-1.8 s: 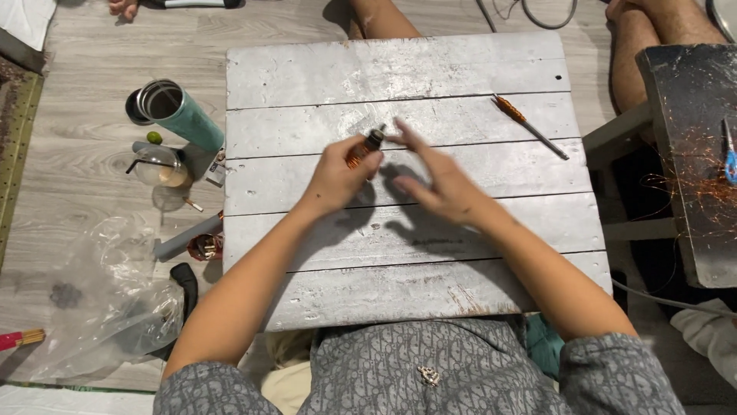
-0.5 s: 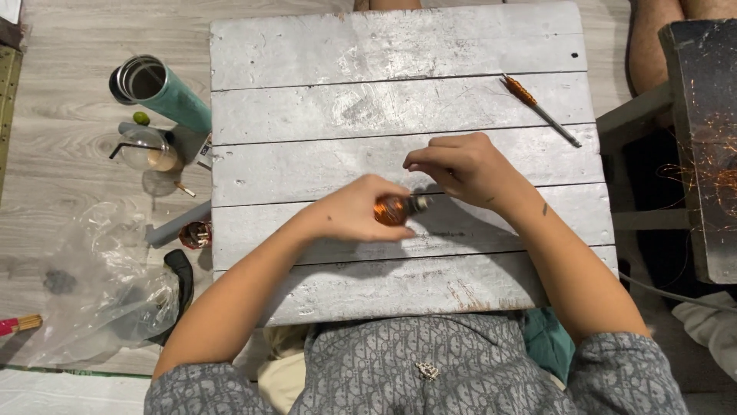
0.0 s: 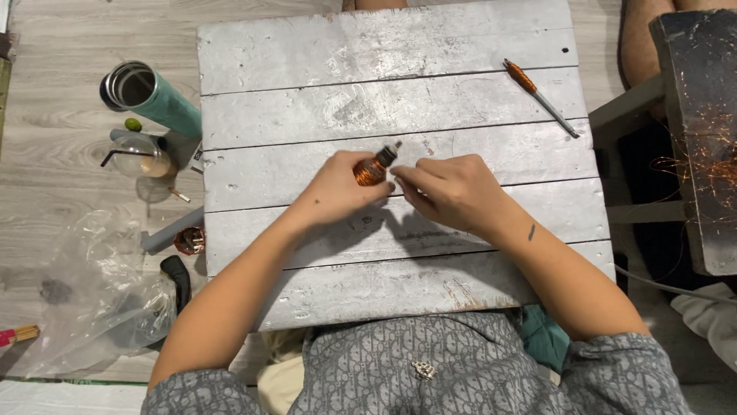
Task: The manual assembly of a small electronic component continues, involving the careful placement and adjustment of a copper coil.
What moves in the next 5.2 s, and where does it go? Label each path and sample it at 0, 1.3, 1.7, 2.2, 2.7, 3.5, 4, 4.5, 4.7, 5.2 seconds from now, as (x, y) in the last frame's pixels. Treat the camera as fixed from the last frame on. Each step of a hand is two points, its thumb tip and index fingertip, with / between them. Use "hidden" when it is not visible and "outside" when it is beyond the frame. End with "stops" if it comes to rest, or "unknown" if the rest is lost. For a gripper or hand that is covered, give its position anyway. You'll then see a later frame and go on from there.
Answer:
copper-wound motor armature: (370, 172) (372, 204) (388, 197) (367, 186) (374, 179) (381, 215) (375, 198) (360, 164) (354, 158) (377, 200)
left hand: (396, 186)/(382, 189) (395, 232)/(392, 223) (405, 216)/(401, 212) (400, 212)/(390, 205) (393, 194)/(379, 197) (397, 241)/(388, 233) (383, 214)/(376, 204) (381, 179)/(370, 180) (383, 176)/(371, 175) (386, 220)/(373, 214)
right hand: (405, 175)/(396, 173) (397, 174)/(393, 180) (404, 179)/(398, 181) (410, 156)/(405, 164) (394, 189)/(387, 196) (401, 182)/(408, 176) (391, 187)/(398, 187) (395, 174)/(387, 171) (394, 170)/(386, 167) (392, 177)/(392, 175)

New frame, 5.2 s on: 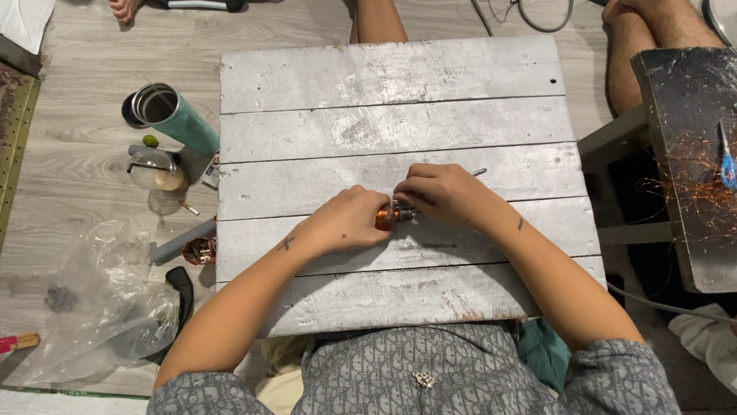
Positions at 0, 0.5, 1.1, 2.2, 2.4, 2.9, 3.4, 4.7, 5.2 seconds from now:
copper-wound motor armature: (385, 216) (374, 191) (373, 183) (318, 133) (315, 131) (313, 132) (339, 145) (387, 203) (371, 178)
gray pen wrapped with copper wire: (474, 174) (474, 174) (474, 174) (453, 152) (457, 145) (490, 109) (480, 138) (482, 171) (482, 171)
left hand: (392, 234)/(380, 228) (388, 206)/(376, 204) (382, 167)/(385, 193) (310, 109)/(334, 124) (305, 107)/(329, 122) (302, 108)/(324, 119) (336, 126)/(352, 140) (403, 217)/(389, 214) (396, 190)/(382, 191)
right hand: (399, 194)/(400, 192) (399, 199)/(396, 195) (401, 192)/(395, 186) (442, 158)/(446, 148) (453, 145)/(459, 147) (476, 110)/(487, 118) (478, 134)/(487, 136) (408, 186)/(410, 191) (406, 182)/(406, 190)

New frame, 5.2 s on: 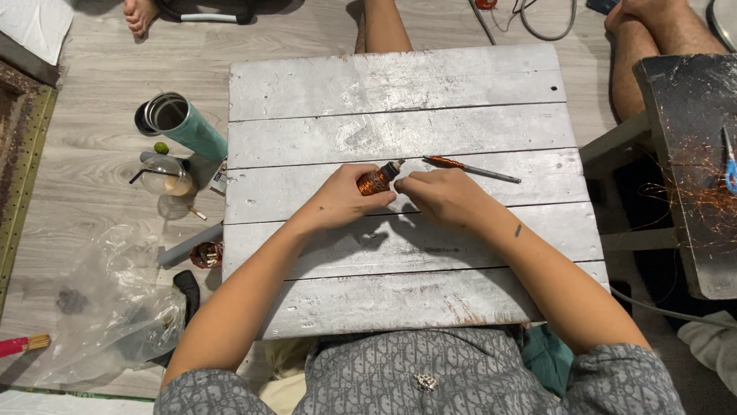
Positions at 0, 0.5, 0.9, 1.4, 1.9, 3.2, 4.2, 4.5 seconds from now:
copper-wound motor armature: (372, 182) (388, 226) (379, 201) (369, 183) (363, 175) (334, 150) (324, 142) (326, 141)
gray pen wrapped with copper wire: (470, 169) (470, 169) (470, 169) (470, 169) (434, 185) (452, 173) (462, 156) (478, 132)
left hand: (396, 194)/(382, 195) (410, 236)/(399, 239) (400, 205)/(384, 214) (389, 188)/(377, 198) (379, 171)/(376, 190) (332, 125)/(347, 139) (320, 119)/(337, 132) (321, 120)/(339, 133)
right hand: (405, 185)/(406, 193) (405, 188)/(402, 187) (404, 202)/(401, 200) (404, 196)/(405, 199) (420, 200)/(417, 171) (436, 180)/(439, 166) (450, 156)/(459, 149) (464, 126)/(472, 124)

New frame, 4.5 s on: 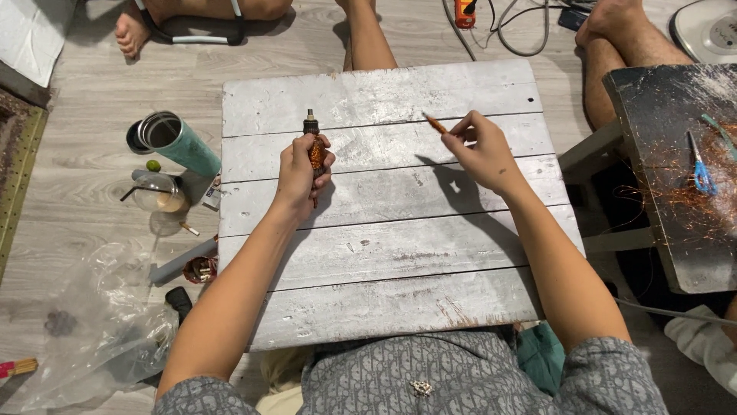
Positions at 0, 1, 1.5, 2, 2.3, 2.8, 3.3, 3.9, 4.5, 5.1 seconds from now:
copper-wound motor armature: (316, 154) (320, 159) (356, 175) (368, 207) (381, 215) (371, 200) (368, 192) (384, 229) (368, 193) (351, 176)
gray pen wrapped with copper wire: (456, 141) (467, 139) (472, 161) (472, 161) (472, 161) (472, 161) (472, 161) (472, 161) (472, 161) (415, 175)
left hand: (311, 134)/(328, 146) (316, 134)/(332, 148) (371, 174)/(367, 187) (392, 213)/(377, 220) (406, 222)/(380, 227) (390, 200)/(376, 215) (381, 185)/(373, 210) (405, 231)/(385, 241) (379, 187)/(370, 208) (353, 158)/(365, 177)
right hand: (446, 137)/(454, 134) (454, 135)/(465, 137) (412, 175)/(411, 151) (394, 201)/(393, 205) (398, 201)/(403, 204) (395, 201)/(397, 201) (394, 201)/(397, 205) (397, 200)/(400, 199) (393, 202)/(394, 205) (422, 181)/(416, 172)

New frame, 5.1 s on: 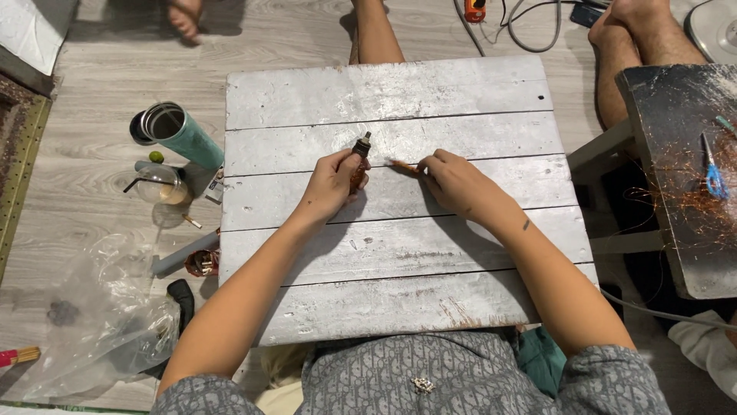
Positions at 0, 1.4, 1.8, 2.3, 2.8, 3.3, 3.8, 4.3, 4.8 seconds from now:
copper-wound motor armature: (357, 172) (278, 133) (263, 130) (293, 136) (360, 173) (373, 197) (390, 211) (375, 192) (390, 219)
gray pen wrapped with copper wire: (424, 173) (478, 152) (512, 125) (518, 124) (498, 153) stops
left hand: (359, 154)/(371, 173) (264, 114)/(284, 119) (245, 110)/(265, 114) (288, 112)/(304, 126) (379, 170)/(377, 186) (397, 193)/(390, 208) (411, 222)/(392, 226) (393, 188)/(381, 209) (404, 224)/(392, 241)
right hand: (429, 179)/(423, 169) (465, 151)/(474, 156) (499, 120)/(498, 137) (500, 120)/(509, 125) (438, 156)/(439, 128) (405, 199)/(409, 204) (410, 206)/(410, 207) (407, 205)/(407, 207) (400, 201)/(402, 202)

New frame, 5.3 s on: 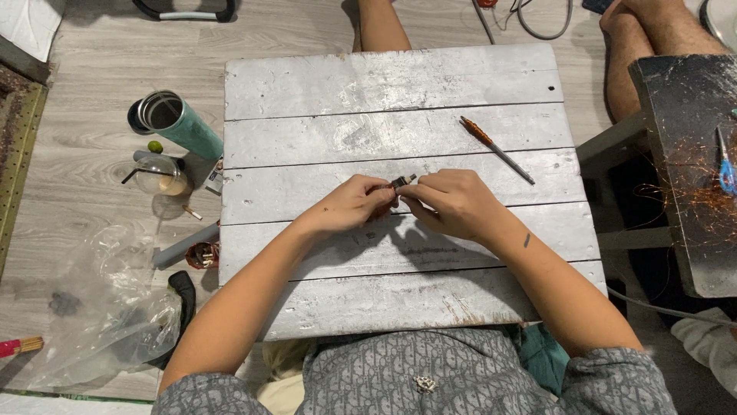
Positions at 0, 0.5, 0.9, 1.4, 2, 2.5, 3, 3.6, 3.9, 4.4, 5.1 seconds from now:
copper-wound motor armature: (383, 194) (378, 188) (402, 226) (379, 193) (391, 216) (377, 186) (337, 154) (309, 133) (307, 132) (290, 123) (322, 141)
gray pen wrapped with copper wire: (497, 150) (497, 150) (497, 150) (497, 150) (497, 150) (497, 150) (435, 167) (462, 160) (471, 145) (482, 156) (499, 128)
left hand: (397, 189)/(387, 212) (389, 169)/(389, 195) (419, 238)/(397, 248) (391, 174)/(389, 202) (415, 216)/(397, 228) (392, 174)/(391, 199) (332, 127)/(352, 140) (299, 110)/(321, 122) (296, 110)/(318, 120) (277, 102)/(300, 112) (316, 110)/(337, 129)
right hand: (407, 192)/(404, 196) (407, 187)/(404, 188) (412, 196)/(413, 197) (410, 194)/(399, 195) (409, 199)/(404, 197) (410, 194)/(404, 189) (435, 173)/(434, 167) (443, 160)/(446, 157) (459, 141)/(455, 140) (465, 158)/(461, 156) (491, 123)/(499, 118)

